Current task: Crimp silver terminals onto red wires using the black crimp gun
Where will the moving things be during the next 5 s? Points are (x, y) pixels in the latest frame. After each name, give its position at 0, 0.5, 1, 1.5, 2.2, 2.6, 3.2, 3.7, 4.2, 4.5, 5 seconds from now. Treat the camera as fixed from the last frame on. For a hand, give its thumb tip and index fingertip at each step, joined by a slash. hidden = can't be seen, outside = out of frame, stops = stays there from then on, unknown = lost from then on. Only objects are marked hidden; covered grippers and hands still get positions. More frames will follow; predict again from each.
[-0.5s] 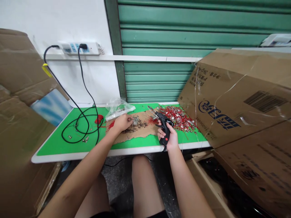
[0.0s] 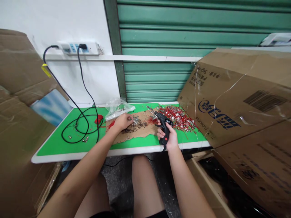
black crimp gun: (164, 125) (164, 124) (164, 124) (163, 125) (162, 125) (162, 124) (160, 125) (158, 124) (158, 124) (151, 126) (148, 128)
small silver terminal: (133, 120) (126, 121) (126, 130) (128, 131) hidden hidden hidden hidden hidden hidden (121, 129)
short red wire: hidden hidden hidden hidden hidden (116, 125) (118, 125) (121, 127) (121, 128) stops
left hand: (131, 121)/(132, 121) (125, 122)/(126, 123) (125, 130)/(127, 129) (127, 130)/(127, 131) (116, 127)/(116, 128) (115, 126)/(115, 128) (117, 124)/(117, 126) (119, 128)/(120, 128) (119, 129)/(119, 131) (119, 129)/(119, 132) (119, 132)/(118, 134)
right hand: (164, 122)/(160, 120) (164, 122)/(161, 119) (164, 123)/(162, 119) (163, 123)/(160, 120) (162, 122)/(159, 120) (161, 122)/(159, 120) (161, 123)/(156, 121) (158, 123)/(154, 122) (158, 123)/(154, 122) (148, 127)/(147, 131) (143, 129)/(145, 136)

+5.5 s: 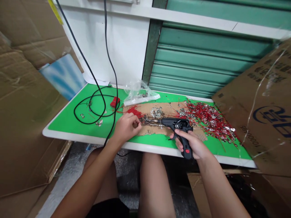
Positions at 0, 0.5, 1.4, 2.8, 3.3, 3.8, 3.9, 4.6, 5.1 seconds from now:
black crimp gun: (179, 127) (180, 128) (180, 129) (187, 127) (198, 128) (204, 127) (207, 128) (212, 130) (208, 130)
small silver terminal: (142, 122) (142, 122) (142, 122) hidden hidden hidden hidden (145, 121) (183, 118)
short red wire: (140, 122) (140, 121) (140, 121) (140, 121) (140, 122) (140, 122) (140, 122) (140, 119) (178, 117)
left hand: (138, 123)/(137, 126) (138, 122)/(137, 125) (138, 122)/(137, 124) (138, 122)/(137, 124) (138, 122)/(137, 125) (139, 122)/(137, 125) (139, 122)/(137, 125) (141, 120)/(139, 121) (176, 117)/(175, 116)
right hand: (173, 129)/(171, 137) (173, 130)/(171, 135) (173, 130)/(172, 138) (185, 128)/(177, 127) (201, 126)/(190, 123) (209, 127)/(198, 123) (210, 127)/(200, 123) (215, 128)/(205, 125) (211, 128)/(205, 124)

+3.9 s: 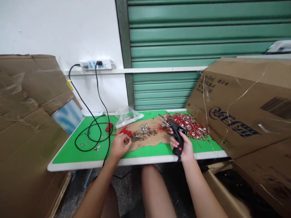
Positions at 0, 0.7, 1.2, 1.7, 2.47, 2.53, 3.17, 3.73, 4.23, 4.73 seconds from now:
small silver terminal: hidden (133, 136) (161, 128) hidden hidden hidden hidden hidden hidden hidden
short red wire: (130, 139) (130, 136) (159, 128) hidden hidden hidden hidden hidden hidden hidden
left hand: (129, 139)/(129, 142) (130, 137)/(130, 138) (157, 128)/(157, 128) (141, 125)/(139, 129) (144, 125)/(144, 125) (144, 125)/(144, 124) (143, 123)/(143, 122) (145, 125)/(144, 124) (145, 125)/(144, 125) (144, 126)/(145, 126)

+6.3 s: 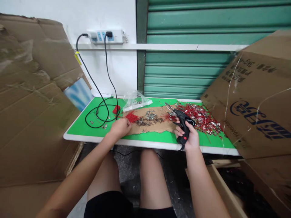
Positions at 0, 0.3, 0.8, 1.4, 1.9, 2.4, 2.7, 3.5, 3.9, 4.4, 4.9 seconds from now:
black crimp gun: (183, 122) (183, 122) (183, 122) (182, 122) (167, 125) (165, 125) stops
left hand: (129, 125)/(128, 128) (131, 121)/(131, 122) (133, 122)/(136, 123) (133, 123)/(134, 123) (134, 124)/(135, 125) stops
right hand: (184, 121)/(180, 118) (184, 121)/(181, 118) (183, 121)/(179, 119) (183, 121)/(179, 119) (164, 125)/(160, 131) (161, 125)/(159, 133) (161, 126)/(159, 133) (158, 127)/(158, 134) stops

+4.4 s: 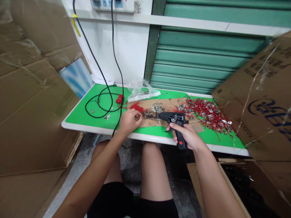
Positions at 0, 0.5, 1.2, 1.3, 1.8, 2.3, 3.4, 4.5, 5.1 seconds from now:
black crimp gun: (176, 121) (176, 121) (175, 121) (176, 121) (176, 121) (177, 122) (190, 120) (195, 120) (196, 119)
left hand: (140, 116)/(140, 118) (140, 116)/(140, 118) (141, 116)/(140, 118) (141, 116)/(140, 118) (141, 116)/(141, 117) (141, 116)/(141, 117) (141, 117)/(142, 118) (145, 117)/(145, 118) (160, 103)/(161, 104)
right hand: (168, 123)/(167, 130) (169, 123)/(169, 130) (168, 124)/(168, 130) (167, 124)/(168, 131) (168, 123)/(168, 130) (171, 122)/(168, 130) (192, 120)/(184, 117) (199, 119)/(192, 112) (199, 118)/(194, 113)

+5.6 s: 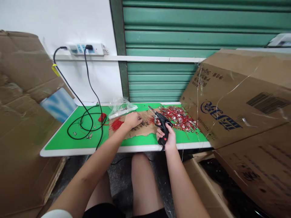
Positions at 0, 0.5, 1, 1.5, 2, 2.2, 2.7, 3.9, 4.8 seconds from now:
black crimp gun: (163, 124) (162, 124) (162, 124) (161, 124) (161, 125) (161, 124) (160, 125) (151, 127) (151, 127)
small silver terminal: (141, 119) (136, 117) (130, 125) hidden hidden hidden hidden (126, 128) (126, 128)
short red wire: hidden hidden hidden hidden (120, 123) (120, 122) (126, 126) (125, 127) (125, 129)
left hand: (141, 120)/(140, 121) (135, 118)/(135, 120) (129, 125)/(127, 127) (123, 123)/(120, 121) (118, 124)/(119, 125) (120, 121)/(120, 122) (124, 128)/(127, 127) (124, 130)/(123, 131) (124, 130)/(123, 132)
right hand: (164, 123)/(161, 120) (163, 123)/(160, 120) (162, 123)/(160, 121) (162, 123)/(158, 121) (161, 123)/(159, 121) (160, 123)/(158, 120) (159, 123)/(155, 121) (146, 128)/(146, 135) (147, 128)/(146, 135)

